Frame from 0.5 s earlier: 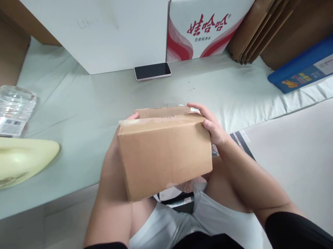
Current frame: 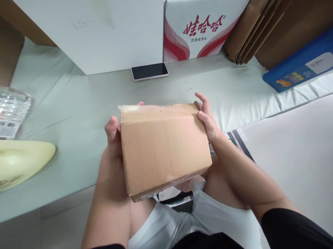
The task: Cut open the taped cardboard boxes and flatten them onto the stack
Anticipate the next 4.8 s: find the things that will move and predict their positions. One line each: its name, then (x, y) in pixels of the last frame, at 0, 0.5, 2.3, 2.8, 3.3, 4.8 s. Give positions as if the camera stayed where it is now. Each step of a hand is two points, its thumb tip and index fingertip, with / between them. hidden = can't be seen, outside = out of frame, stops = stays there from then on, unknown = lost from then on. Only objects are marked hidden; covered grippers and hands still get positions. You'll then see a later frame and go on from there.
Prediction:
small taped cardboard box: (165, 149) hidden (154, 112) (126, 132) (142, 134) (246, 14)
right hand: (197, 112)/(193, 94) (203, 105)/(202, 93) (162, 143)/(160, 140) (169, 162)/(170, 162) (190, 116)/(187, 114) (238, 45)/(239, 42)

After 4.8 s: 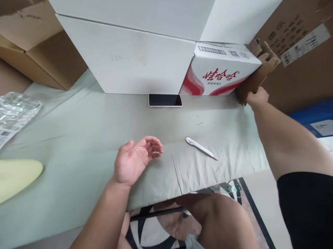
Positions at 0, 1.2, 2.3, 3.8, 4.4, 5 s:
small taped cardboard box: (47, 52) outside hidden (193, 156) (196, 187) (182, 183)
left hand: (134, 139)/(158, 143) outside/(25, 168) (65, 152)/(86, 143) (130, 142)/(145, 153) unknown
right hand: (250, 94)/(250, 91) (37, 84)/(29, 54) (176, 178)/(168, 168) (197, 191)/(188, 160) (193, 187)/(179, 170) (200, 148)/(197, 144)

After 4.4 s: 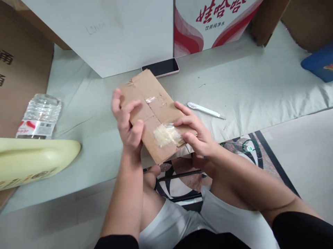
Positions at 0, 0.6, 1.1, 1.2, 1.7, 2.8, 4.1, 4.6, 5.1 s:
small taped cardboard box: (155, 114) (156, 116) (156, 115) (156, 116) (156, 116) (160, 114) (161, 117) (159, 115) (175, 103)
white utility knife: (206, 110) (201, 108) (225, 165) (217, 159) (220, 155) (221, 162) (204, 110) (210, 124) hidden
right hand: (183, 136)/(172, 127) (202, 111)/(198, 108) (200, 165)/(205, 166) (198, 159)/(198, 163) (198, 153)/(199, 152) (203, 161)/(202, 164) (198, 117)/(197, 104) (186, 150)/(184, 119) (212, 116)/(196, 108)

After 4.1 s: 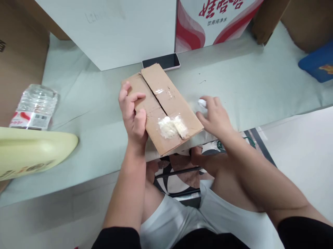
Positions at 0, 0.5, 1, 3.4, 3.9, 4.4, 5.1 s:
small taped cardboard box: (162, 109) (161, 107) (177, 94) (172, 95) (156, 122) (142, 90) outside
right hand: (198, 112)/(198, 100) (186, 142)/(185, 111) (213, 109)/(198, 101) (218, 95)/(209, 103) (223, 101)/(209, 107) (212, 97)/(205, 96) outside

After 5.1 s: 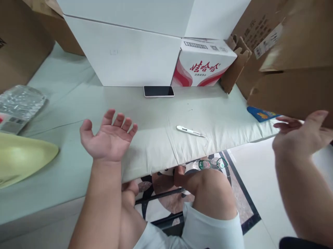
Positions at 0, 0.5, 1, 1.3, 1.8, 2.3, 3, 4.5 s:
small taped cardboard box: (297, 69) (254, 69) (239, 70) (238, 68) (246, 64) (236, 68) (216, 78) (216, 78)
small taped cardboard box: (62, 33) (62, 33) (62, 33) (62, 33) (62, 33) (62, 33) (62, 33) (36, 58)
stack of flattened cardboard boxes: (235, 66) (235, 66) (227, 66) (228, 64) (238, 59) (243, 75) (253, 110) (253, 110)
left hand: (84, 116)/(109, 111) (115, 113)/(129, 115) (137, 115)/(148, 121) (139, 116)/(147, 122) (140, 115)/(149, 122) (138, 116)/(149, 121) (71, 122)/(103, 118) (27, 135)/(54, 129)

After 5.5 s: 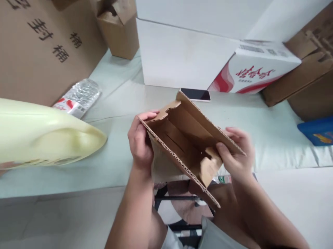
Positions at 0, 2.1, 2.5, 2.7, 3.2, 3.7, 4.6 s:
small taped cardboard box: (185, 145) (265, 165) (286, 176) (250, 160) (271, 196) (328, 194) (235, 157)
left hand: (137, 119)/(154, 116) (205, 127)/(195, 117) (228, 141)/(209, 124) (222, 148)/(201, 128) (192, 180)/(192, 161) (206, 165)/(210, 159) (209, 129)/(206, 120)
right hand: (219, 142)/(228, 128) (257, 165)/(243, 141) (270, 176)/(245, 141) (263, 154)/(238, 138) (255, 175)/(220, 155) (290, 189)/(257, 163) (232, 139)/(227, 133)

